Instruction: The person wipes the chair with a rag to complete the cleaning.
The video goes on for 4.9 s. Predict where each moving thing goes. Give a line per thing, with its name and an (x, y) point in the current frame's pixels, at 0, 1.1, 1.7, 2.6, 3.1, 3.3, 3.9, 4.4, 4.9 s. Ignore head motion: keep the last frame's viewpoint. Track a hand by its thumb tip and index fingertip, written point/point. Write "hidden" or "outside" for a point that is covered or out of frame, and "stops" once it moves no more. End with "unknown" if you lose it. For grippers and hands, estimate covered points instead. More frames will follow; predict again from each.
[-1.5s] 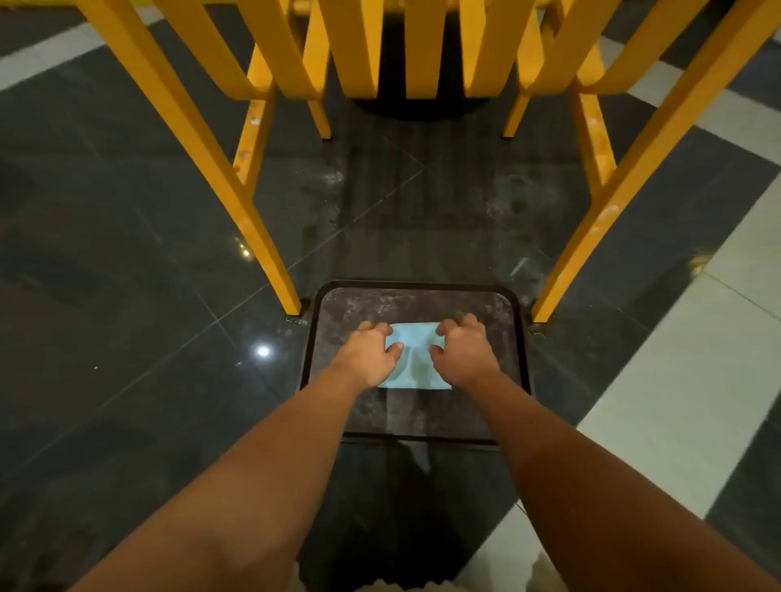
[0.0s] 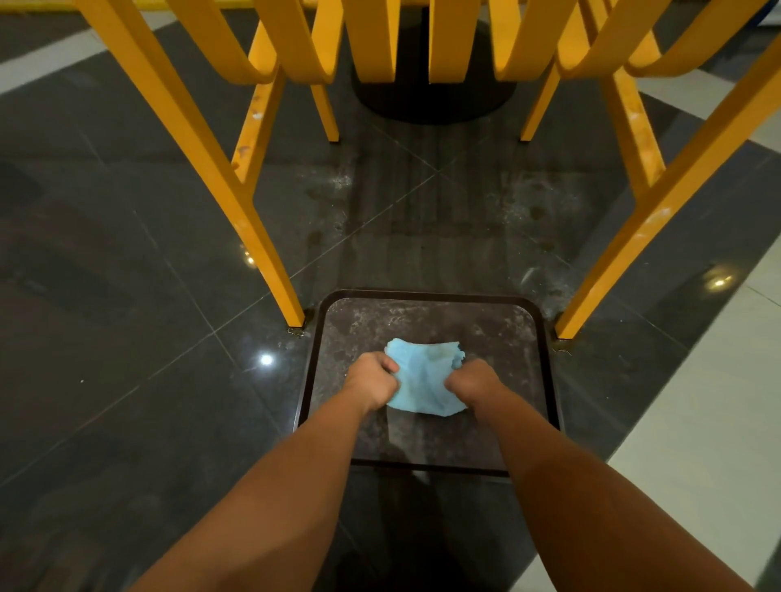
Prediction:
light blue rag: (423, 377) (394, 329) (329, 288) outside hidden hidden hidden hidden hidden
left hand: (389, 384)/(401, 372) (357, 335)/(374, 315) (296, 265)/(312, 234) unknown
right hand: (451, 380)/(456, 377) (409, 333)/(401, 312) (346, 261)/(342, 268) outside unknown

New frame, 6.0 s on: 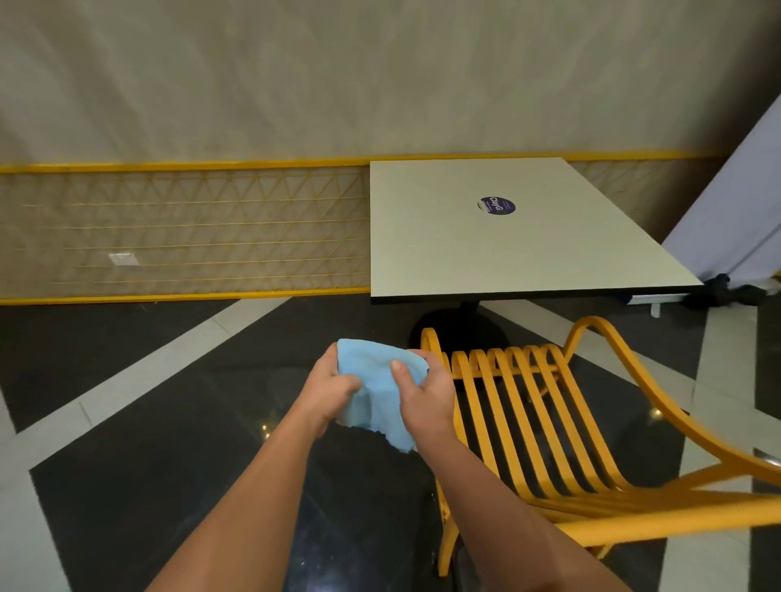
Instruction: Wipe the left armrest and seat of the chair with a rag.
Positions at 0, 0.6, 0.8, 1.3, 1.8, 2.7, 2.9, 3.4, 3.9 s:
light blue rag: (378, 387) (395, 388) (394, 392) (398, 420) (404, 441) (407, 431) (406, 430) (414, 424) (417, 402)
left hand: (358, 383)/(364, 349) (389, 378)/(368, 372) (389, 383)/(399, 390) (396, 414)/(407, 417) (405, 436)/(407, 429) (406, 425)/(403, 412) (407, 423)/(405, 412) (415, 420)/(410, 406) (419, 405)/(414, 391)
right hand: (399, 358)/(408, 350) (400, 381)/(405, 375) (395, 394)/(399, 387) (392, 439)/(393, 433) (404, 456)/(402, 455) (427, 462)/(435, 448) (431, 458)/(450, 440) (426, 455)/(457, 441) (433, 447)/(461, 438)

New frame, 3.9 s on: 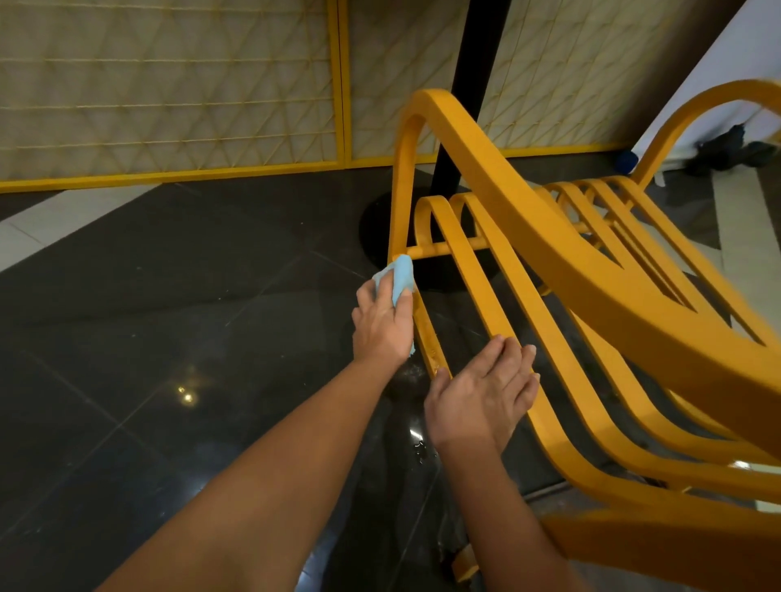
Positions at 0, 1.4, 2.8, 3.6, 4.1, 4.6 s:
light blue rag: (398, 283) (404, 277) (410, 285) (406, 273) (408, 286) (417, 301)
left hand: (403, 287)/(388, 265) (408, 292)/(405, 279) (395, 302)/(411, 279) (395, 295)/(406, 262) (392, 301)/(410, 275) (400, 320)/(418, 298)
right hand: (444, 367)/(505, 339) (442, 365)/(506, 330) (449, 370)/(507, 328) (447, 379)/(504, 335) (445, 379)/(505, 331) (441, 383)/(503, 334)

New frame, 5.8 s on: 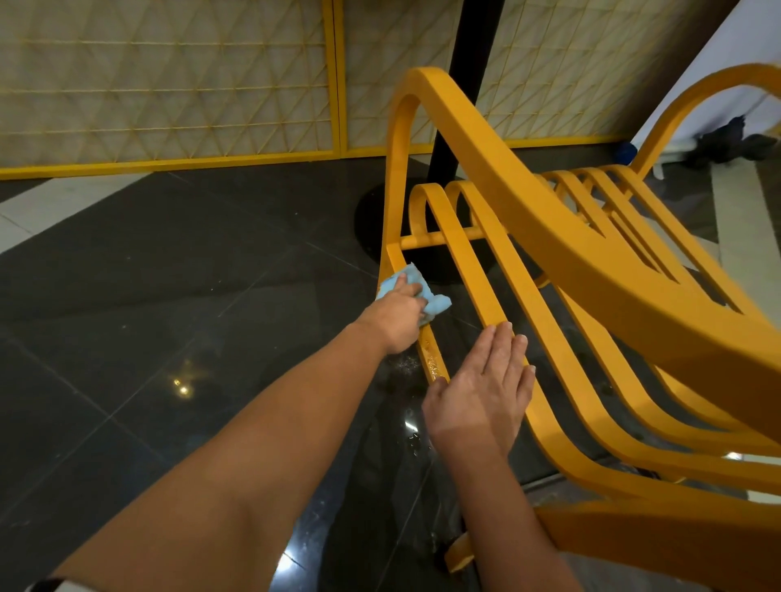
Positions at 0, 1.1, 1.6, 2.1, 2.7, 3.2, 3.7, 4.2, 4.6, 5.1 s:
light blue rag: (416, 295) (419, 309) (420, 315) (423, 319) (425, 323) (421, 311) (425, 322) (432, 337) (434, 342) (435, 345)
left hand: (412, 317)/(421, 301) (404, 333)/(429, 308) (402, 342)/(430, 317) (407, 352)/(432, 325) (408, 352)/(433, 322) (401, 335)/(430, 310) (423, 345)/(436, 324) (430, 355)/(443, 335) (423, 363)/(441, 329) (427, 362)/(447, 330)
right hand: (439, 369)/(503, 318) (443, 375)/(500, 321) (443, 408)/(490, 349) (426, 464)/(474, 405) (438, 496)/(462, 443) (438, 495)/(466, 445) (418, 493)/(472, 440) (411, 499)/(469, 438) (415, 503)/(471, 441) (424, 498)/(470, 440)

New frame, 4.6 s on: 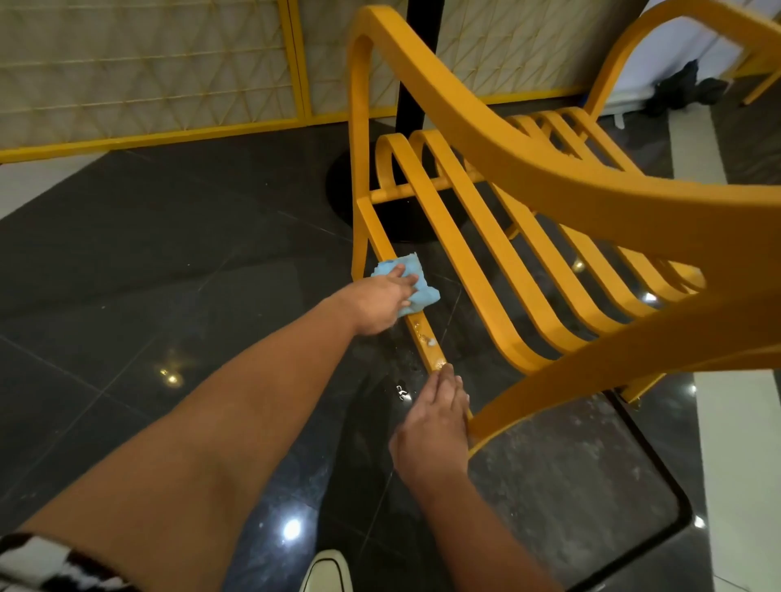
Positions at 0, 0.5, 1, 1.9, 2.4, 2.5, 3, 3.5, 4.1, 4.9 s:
light blue rag: (408, 283) (409, 285) (410, 288) (410, 298) (415, 306) (414, 304) (414, 303) (421, 313) (418, 316) (428, 322)
left hand: (399, 302)/(414, 271) (403, 301)/(419, 271) (397, 308)/(422, 281) (399, 322)/(424, 297) (411, 332)/(428, 305) (413, 326)/(427, 300) (409, 324)/(427, 301) (420, 333)/(426, 319) (420, 345)/(435, 321) (430, 340)/(436, 331)
right hand: (400, 420)/(446, 363) (407, 416)/(445, 364) (407, 417)/(445, 364) (407, 418)/(446, 364) (399, 422)/(444, 365) (402, 422)/(445, 364) (403, 424)/(446, 365) (403, 429)/(446, 368) (403, 432)/(445, 374) (429, 378)/(467, 318)

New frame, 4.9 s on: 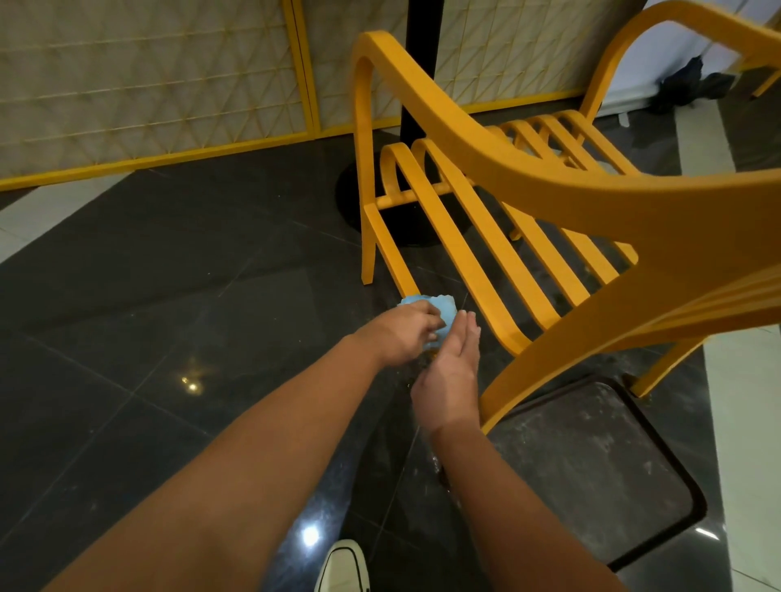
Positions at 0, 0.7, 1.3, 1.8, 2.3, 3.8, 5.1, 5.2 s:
light blue rag: (432, 316) (415, 308) (428, 309) (441, 339) (433, 352) (442, 367) stops
left hand: (433, 333)/(440, 325) (409, 297)/(423, 264) (422, 292)/(437, 274) (394, 326)/(422, 294) (399, 322)/(419, 293) (427, 318)/(425, 289) (431, 322)/(424, 290) (432, 324)/(424, 289)
right hand: (433, 368)/(467, 310) (448, 302)/(448, 290) (436, 336)/(435, 287) (430, 364)/(442, 321) (402, 390)/(421, 330) (413, 405)/(444, 356) (402, 402)/(439, 349) (399, 407)/(437, 354)

